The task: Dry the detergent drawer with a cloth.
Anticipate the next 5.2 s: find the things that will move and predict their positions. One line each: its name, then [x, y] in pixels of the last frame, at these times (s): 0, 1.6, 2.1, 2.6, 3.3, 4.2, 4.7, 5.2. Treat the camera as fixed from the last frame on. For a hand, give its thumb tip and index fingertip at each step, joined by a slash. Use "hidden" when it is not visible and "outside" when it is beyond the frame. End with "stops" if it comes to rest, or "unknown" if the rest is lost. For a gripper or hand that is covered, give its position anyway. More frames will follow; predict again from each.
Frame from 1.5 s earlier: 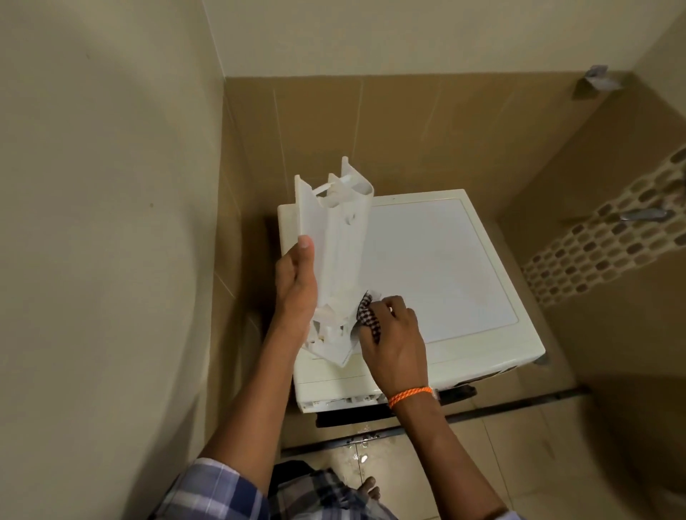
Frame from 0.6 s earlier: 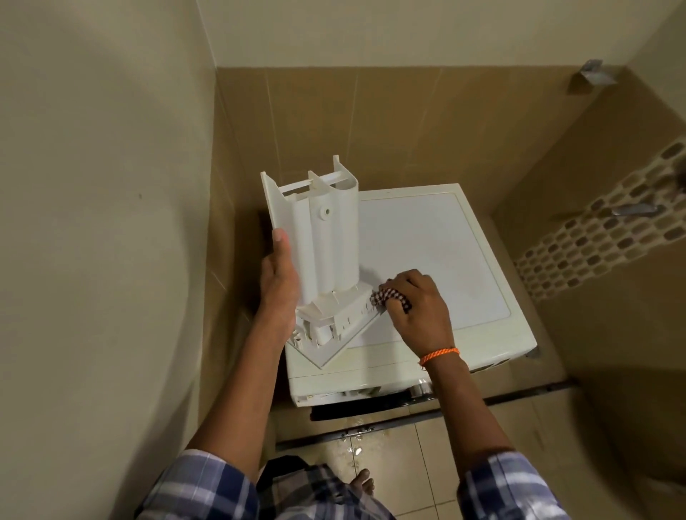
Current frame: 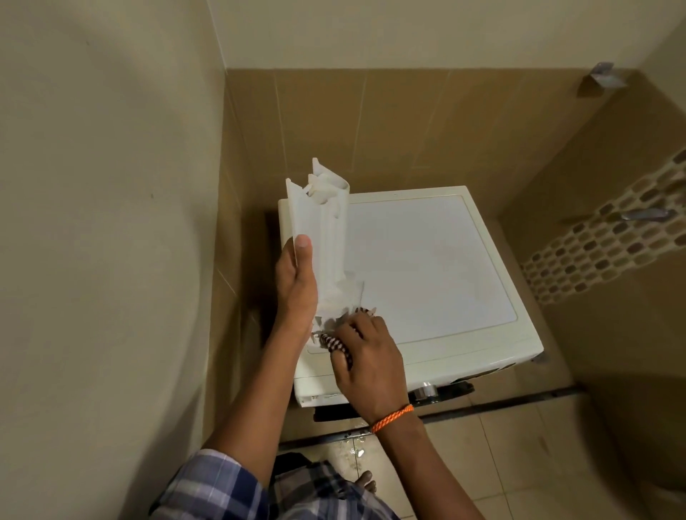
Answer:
white plastic detergent drawer: [326, 253] hidden [357, 235] [348, 249] [351, 250] [386, 246] [371, 236] [367, 236]
checkered cloth: [339, 341] [450, 279] [409, 313] [396, 318] [411, 325] [408, 295] [401, 283] [410, 283]
right hand: [339, 352]/[332, 334] [442, 276]/[452, 256] [406, 331]/[397, 309] [394, 328]/[391, 317] [408, 338]/[399, 308] [410, 310]/[418, 298] [396, 293]/[407, 277] [409, 292]/[413, 286]

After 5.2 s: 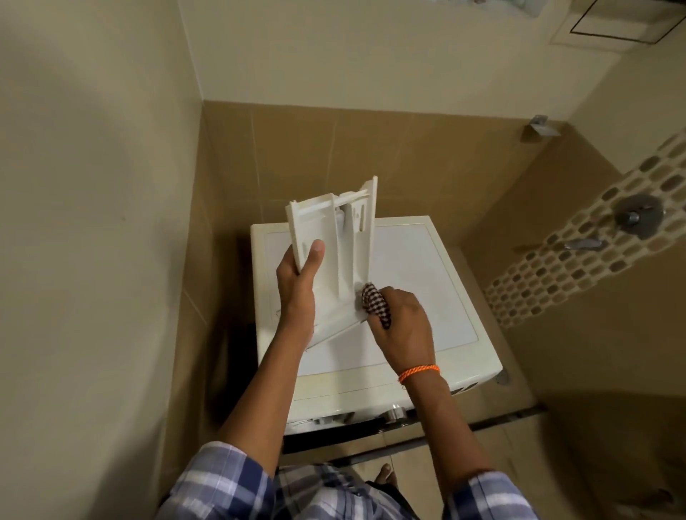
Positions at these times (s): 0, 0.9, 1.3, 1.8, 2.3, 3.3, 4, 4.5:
white plastic detergent drawer: [336, 259] [316, 264] [327, 257] [323, 262] [354, 270] [323, 263] [307, 271] [327, 284]
checkered cloth: [376, 305] [323, 344] [319, 320] [325, 323] [381, 308] [322, 315] [395, 275] [380, 256]
left hand: [318, 244]/[317, 237] [292, 235]/[299, 249] [303, 239]/[309, 249] [305, 243]/[306, 255] [322, 244]/[340, 262] [315, 248]/[305, 250] [278, 267]/[314, 275] [307, 269]/[332, 285]
right hand: [375, 314]/[379, 308] [324, 352]/[309, 329] [329, 341]/[328, 328] [319, 332]/[323, 323] [345, 293]/[346, 292] [316, 334]/[313, 303] [383, 279]/[409, 257] [371, 273]/[381, 240]

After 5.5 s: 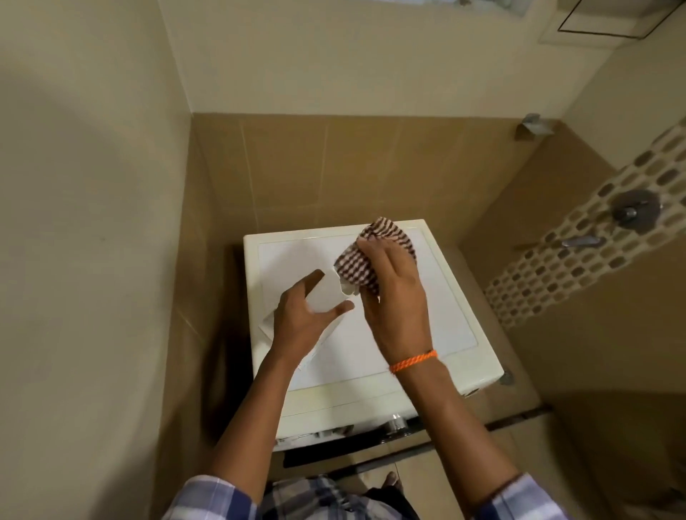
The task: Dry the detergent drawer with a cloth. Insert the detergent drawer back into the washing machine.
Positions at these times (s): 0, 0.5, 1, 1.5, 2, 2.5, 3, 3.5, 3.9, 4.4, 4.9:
white plastic detergent drawer: [334, 295] [306, 301] [352, 350] [342, 454] outside outside [313, 511] [312, 479] [317, 470] [312, 463] [302, 443]
checkered cloth: [373, 253] [371, 330] [393, 385] [395, 482] [349, 517] [344, 504] [343, 492] [338, 459] [396, 500] [360, 515] [313, 466]
left hand: [358, 300]/[329, 277] [318, 277]/[299, 276] [362, 338]/[367, 329] [312, 419]/[318, 403] [287, 493]/[299, 493] [282, 501]/[287, 495] [287, 486]/[293, 482] [284, 449]/[295, 462] [291, 446]/[291, 446] [287, 517]/outside [291, 447]/[304, 447]
right hand: [363, 280]/[365, 240] [375, 312]/[379, 302] [377, 375]/[383, 362] [373, 464]/[389, 480] [342, 518]/[344, 483] [334, 502]/[333, 478] [335, 491]/[337, 462] [333, 458]/[330, 435] [390, 506]/[395, 486] [345, 492]/[351, 490] [320, 434]/[312, 445]

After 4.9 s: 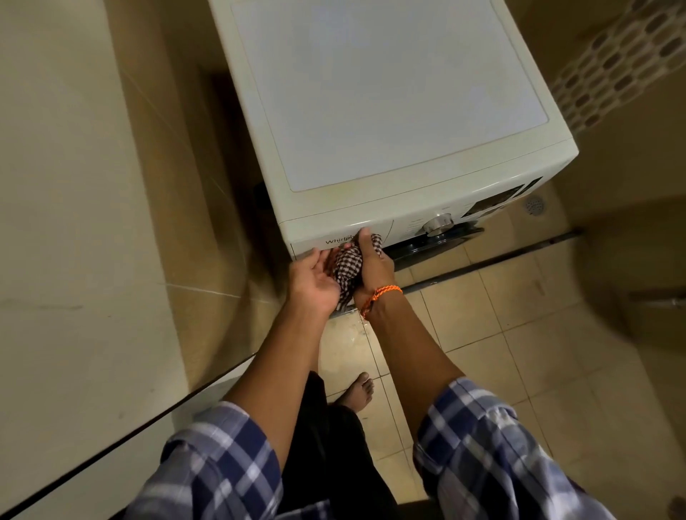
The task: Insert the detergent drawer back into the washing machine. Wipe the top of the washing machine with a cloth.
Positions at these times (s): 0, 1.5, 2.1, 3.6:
white plastic detergent drawer: [336, 243] [354, 277] [342, 243] [330, 246]
checkered cloth: [350, 266] [378, 354] [353, 274] [380, 209]
left hand: [322, 251]/[337, 250] [364, 332]/[365, 329] [331, 242]/[330, 251] [329, 170]/[336, 160]
right hand: [355, 233]/[347, 247] [392, 323]/[379, 325] [363, 229]/[354, 248] [370, 169]/[405, 152]

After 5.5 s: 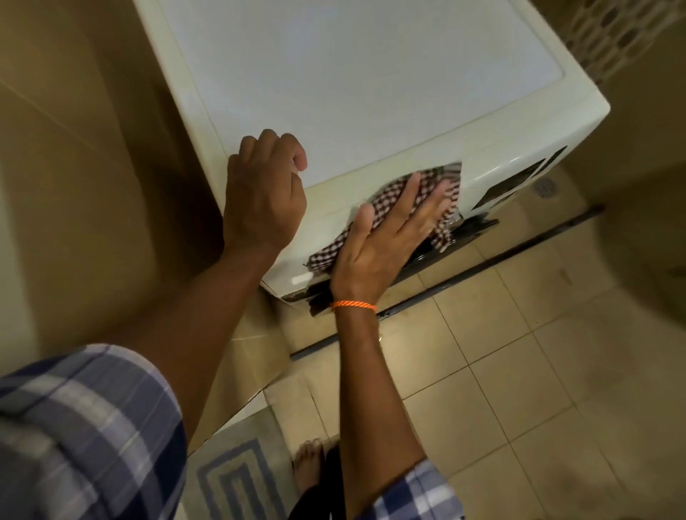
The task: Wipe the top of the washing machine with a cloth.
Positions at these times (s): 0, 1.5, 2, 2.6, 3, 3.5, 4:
checkered cloth: [391, 212] [337, 135] [549, 73] [314, 141] [525, 54] [291, 110] [521, 48]
left hand: [279, 172]/[294, 165] [265, 150]/[224, 121] [271, 147]/[221, 115] [272, 143]/[227, 121] [278, 149]/[224, 115] [255, 145]/[218, 117] [257, 149]/[225, 120]
right hand: [367, 200]/[416, 175] [300, 166]/[298, 128] [549, 59]/[565, 32] [306, 172]/[296, 131] [514, 54]/[527, 32] [272, 141]/[268, 101] [505, 55]/[524, 31]

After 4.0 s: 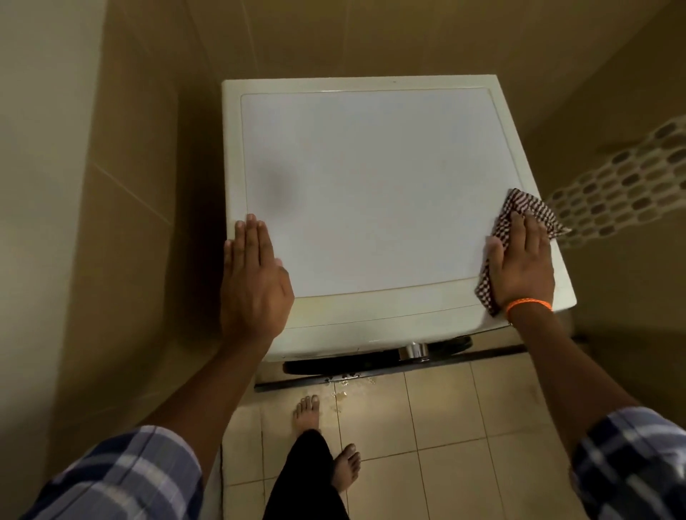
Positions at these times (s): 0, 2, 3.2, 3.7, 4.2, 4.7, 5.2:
checkered cloth: [514, 234] [249, 203] [392, 187] [399, 172] [377, 163] [424, 150] [327, 138]
left hand: [274, 258]/[258, 225] [329, 350]/[360, 326] [293, 264]/[262, 223] [294, 265]/[263, 222] [286, 267]/[255, 226] [287, 263]/[256, 223] [287, 257]/[251, 224]
right hand: [498, 237]/[522, 219] [248, 239]/[247, 204] [385, 219]/[390, 189] [360, 201]/[381, 178] [372, 190]/[373, 159] [391, 173]/[412, 156] [317, 170]/[320, 140]

